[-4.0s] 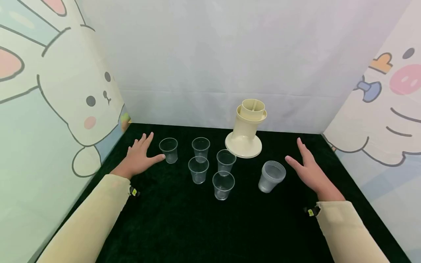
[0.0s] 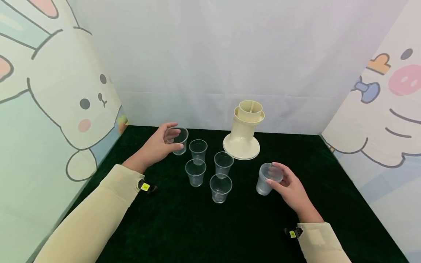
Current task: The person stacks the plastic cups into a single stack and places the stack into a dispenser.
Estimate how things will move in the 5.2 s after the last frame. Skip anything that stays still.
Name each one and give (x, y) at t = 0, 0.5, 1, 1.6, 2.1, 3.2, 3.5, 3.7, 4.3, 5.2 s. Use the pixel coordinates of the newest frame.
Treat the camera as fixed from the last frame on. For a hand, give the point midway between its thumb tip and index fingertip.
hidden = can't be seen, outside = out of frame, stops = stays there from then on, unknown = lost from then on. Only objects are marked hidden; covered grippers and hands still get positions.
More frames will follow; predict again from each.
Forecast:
clear plastic cup: (178, 140) (205, 141) (233, 148) (256, 153) (268, 155) (271, 168) (271, 173) stops
left hand: (179, 133) (208, 135) (240, 143) (263, 148) (276, 149) (280, 163) (278, 167) (278, 169) (276, 166) (267, 166)

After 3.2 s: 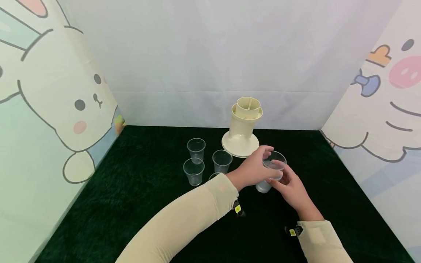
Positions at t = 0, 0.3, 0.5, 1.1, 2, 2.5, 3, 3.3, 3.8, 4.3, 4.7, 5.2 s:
left hand: (280, 160) (279, 165) (279, 166) (277, 163) (268, 164) (244, 163) (219, 157) (202, 150) (192, 151) (193, 159) (196, 163) (197, 165)

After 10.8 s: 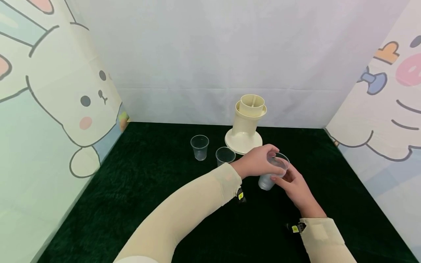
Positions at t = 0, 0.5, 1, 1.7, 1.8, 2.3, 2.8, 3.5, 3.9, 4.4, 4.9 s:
left hand: (285, 162) (284, 164) (284, 160) (272, 157) (269, 157) (253, 159) (234, 162) (225, 173) (225, 176) (227, 180) (226, 180)

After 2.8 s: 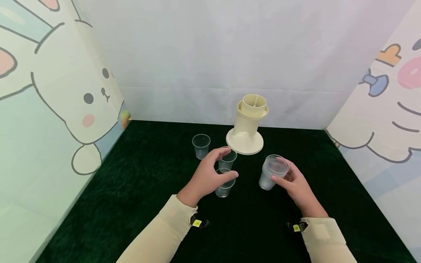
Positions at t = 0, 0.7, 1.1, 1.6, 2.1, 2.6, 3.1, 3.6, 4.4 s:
clear plastic cup: (224, 185) (224, 185) (224, 185) (224, 185) (225, 183) (226, 184) (232, 182) (248, 175) (276, 159)
left hand: (236, 161) (226, 172) (226, 175) (228, 179) (227, 179) (228, 179) (233, 177) (250, 171) (280, 154)

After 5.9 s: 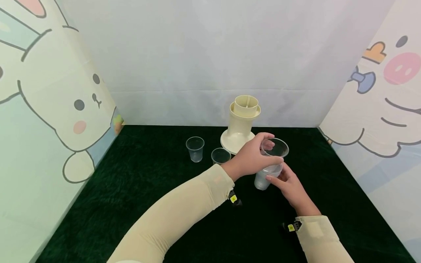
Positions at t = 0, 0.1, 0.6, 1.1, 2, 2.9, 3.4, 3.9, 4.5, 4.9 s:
clear plastic cup: (272, 153) (272, 155) (271, 159) (270, 164) (269, 167) stops
left hand: (281, 146) (281, 147) (280, 152) (278, 157) (273, 158) (261, 148) (243, 140) (212, 131) (187, 138) (189, 144)

